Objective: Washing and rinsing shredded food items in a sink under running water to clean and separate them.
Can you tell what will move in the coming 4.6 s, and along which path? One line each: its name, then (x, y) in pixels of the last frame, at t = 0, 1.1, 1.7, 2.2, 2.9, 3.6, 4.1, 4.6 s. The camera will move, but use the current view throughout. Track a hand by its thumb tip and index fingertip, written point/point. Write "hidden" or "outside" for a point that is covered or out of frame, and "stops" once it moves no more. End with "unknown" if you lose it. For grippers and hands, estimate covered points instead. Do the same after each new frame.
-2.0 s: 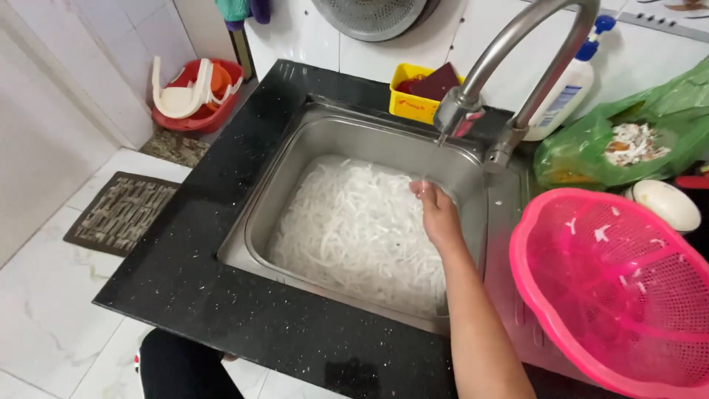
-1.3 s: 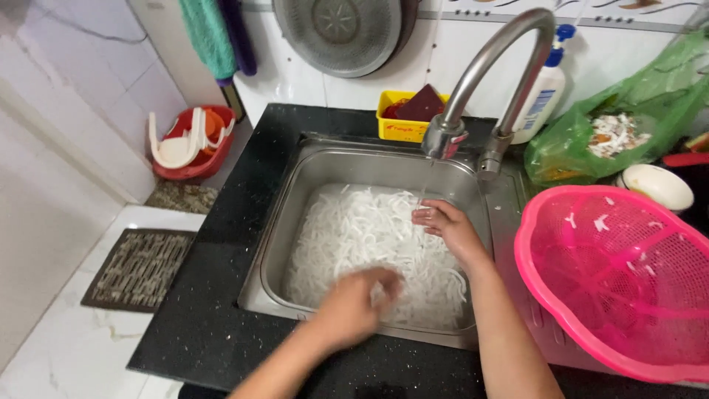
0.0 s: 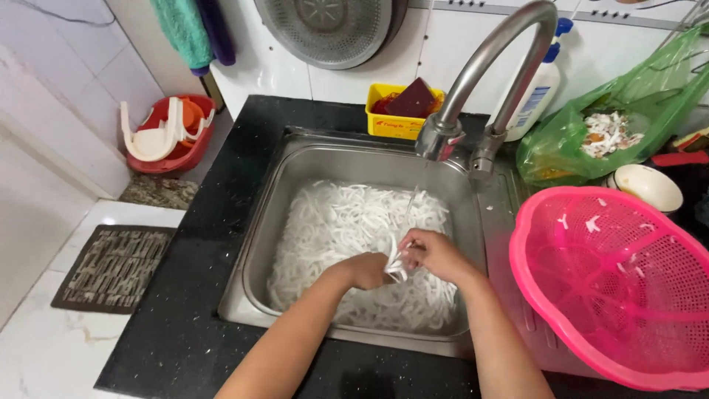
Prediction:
bunch of white shredded food strips: (395, 264) (371, 260) (411, 259) (396, 240) (407, 222) (406, 220) (406, 219) (410, 213)
left hand: (396, 282)/(387, 280) (371, 261)/(377, 244) (432, 273)/(437, 275) (396, 242)/(400, 247) (402, 225)/(406, 224) (401, 209)/(404, 220) (403, 208)/(407, 220) (409, 211)/(410, 208)
right hand: (405, 254)/(399, 248) (423, 227)/(422, 226) (456, 208)/(443, 215) (407, 236)/(405, 222) (422, 217)/(420, 214) (413, 221)/(407, 213) (410, 222)/(407, 223) (413, 217)/(413, 220)

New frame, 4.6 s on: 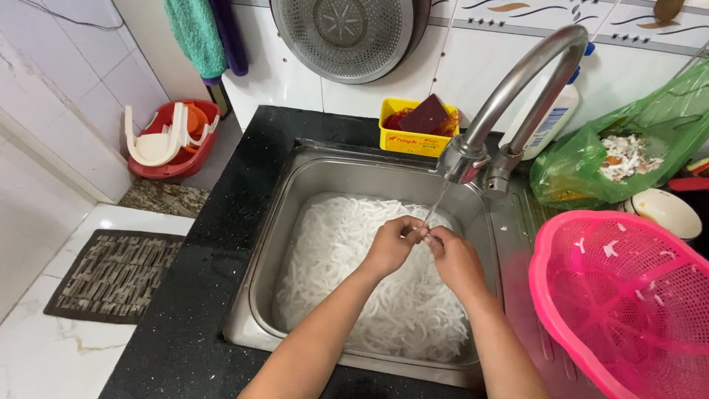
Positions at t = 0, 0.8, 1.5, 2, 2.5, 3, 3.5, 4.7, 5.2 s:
bunch of white shredded food strips: (424, 232) (426, 232) (426, 236) (378, 273) (409, 275) (412, 257) (407, 249) (423, 238) (420, 230)
left hand: (423, 230)/(425, 227) (419, 231)/(424, 227) (417, 230)/(424, 234) (388, 303)/(391, 260) (401, 283)/(402, 285) (405, 266)/(413, 269) (393, 255)/(411, 252) (422, 253)/(421, 241) (423, 234)/(423, 242)
right hand: (428, 238)/(427, 239) (432, 233)/(425, 230) (434, 238)/(425, 238) (432, 235)/(432, 255) (422, 261)/(418, 250) (424, 254)/(420, 256) (433, 243)/(426, 248) (431, 241)/(429, 233) (429, 240)/(427, 230)

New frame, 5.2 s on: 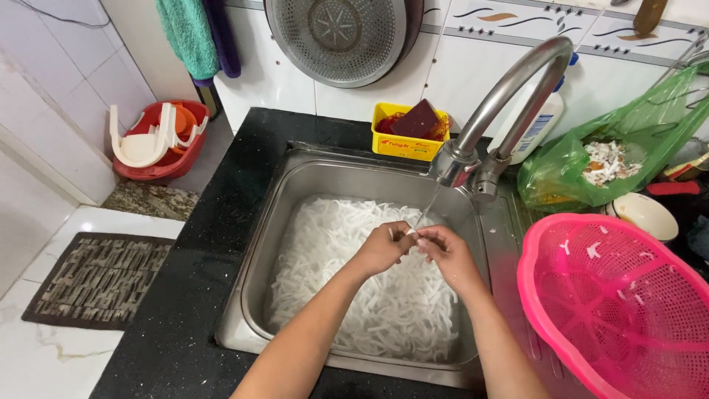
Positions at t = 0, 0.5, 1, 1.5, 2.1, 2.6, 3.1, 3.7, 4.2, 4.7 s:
bunch of white shredded food strips: (412, 233) (414, 233) (420, 230) (425, 237) (423, 230) (412, 233) (423, 231) (427, 239) (418, 231) (419, 223)
left hand: (416, 237)/(415, 245) (409, 223)/(412, 238) (419, 229)/(420, 243) (422, 225)/(427, 240) (419, 228)/(417, 240) (427, 240)/(420, 259) (420, 225)/(414, 249) (428, 232)/(429, 250) (413, 222)/(414, 240) (423, 229)/(420, 226)
right hand: (421, 243)/(419, 233) (416, 240)/(418, 233) (424, 236)/(420, 235) (438, 229)/(428, 234) (423, 238)/(425, 214) (422, 251)/(411, 227) (427, 234)/(421, 231) (439, 226)/(434, 222) (417, 235)/(417, 226) (425, 229)/(425, 214)

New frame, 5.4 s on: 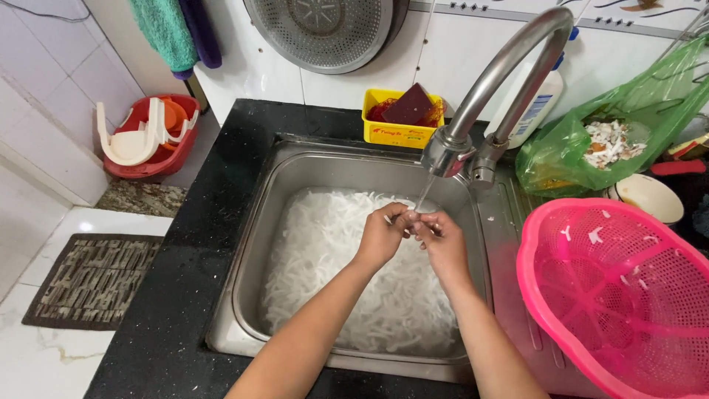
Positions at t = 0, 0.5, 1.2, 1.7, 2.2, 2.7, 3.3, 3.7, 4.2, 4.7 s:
left hand: (414, 214)/(417, 219) (409, 220)/(412, 216) (407, 224)/(415, 218) (401, 223)/(412, 220) (407, 229)/(413, 224) (404, 221)/(408, 219) (402, 224)/(407, 221) (406, 229)/(412, 223) (408, 229)/(409, 224) (400, 229)/(410, 226)

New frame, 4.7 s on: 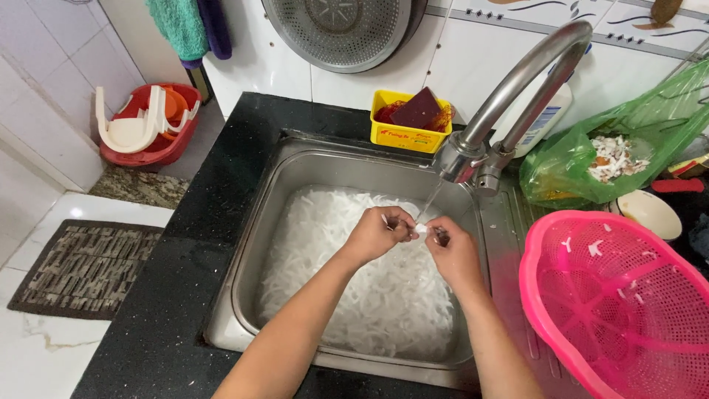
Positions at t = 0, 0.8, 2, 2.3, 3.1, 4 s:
bunch of white shredded food strips: (419, 228) (415, 229) (414, 228) (411, 229) (396, 211) (422, 223)
left hand: (405, 232)/(415, 229) (407, 235)/(414, 233) (405, 233)/(410, 231) (402, 232)/(406, 229) (396, 219)/(399, 216) (423, 224)/(422, 228)

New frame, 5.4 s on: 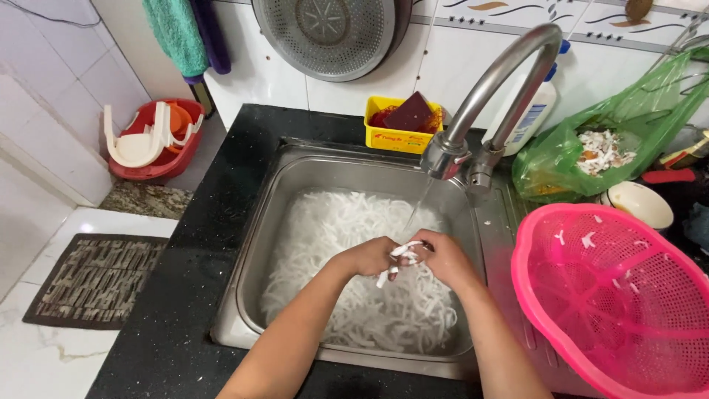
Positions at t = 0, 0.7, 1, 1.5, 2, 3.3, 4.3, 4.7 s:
bunch of white shredded food strips: (401, 256) (392, 249) (401, 237) (404, 229) (411, 234) (398, 253) (402, 271) (390, 255)
left hand: (401, 267)/(400, 275) (391, 256)/(396, 263) (399, 248)/(402, 248) (402, 237)/(401, 237) (402, 241)/(403, 240) (396, 268)/(390, 265) (407, 265)/(407, 269) (393, 262)/(397, 260)
right hand: (413, 250)/(410, 247) (409, 244)/(405, 234) (411, 242)/(410, 229) (415, 236)/(414, 224) (410, 241)/(411, 234) (407, 254)/(403, 249) (411, 255)/(402, 247) (398, 250)/(396, 241)

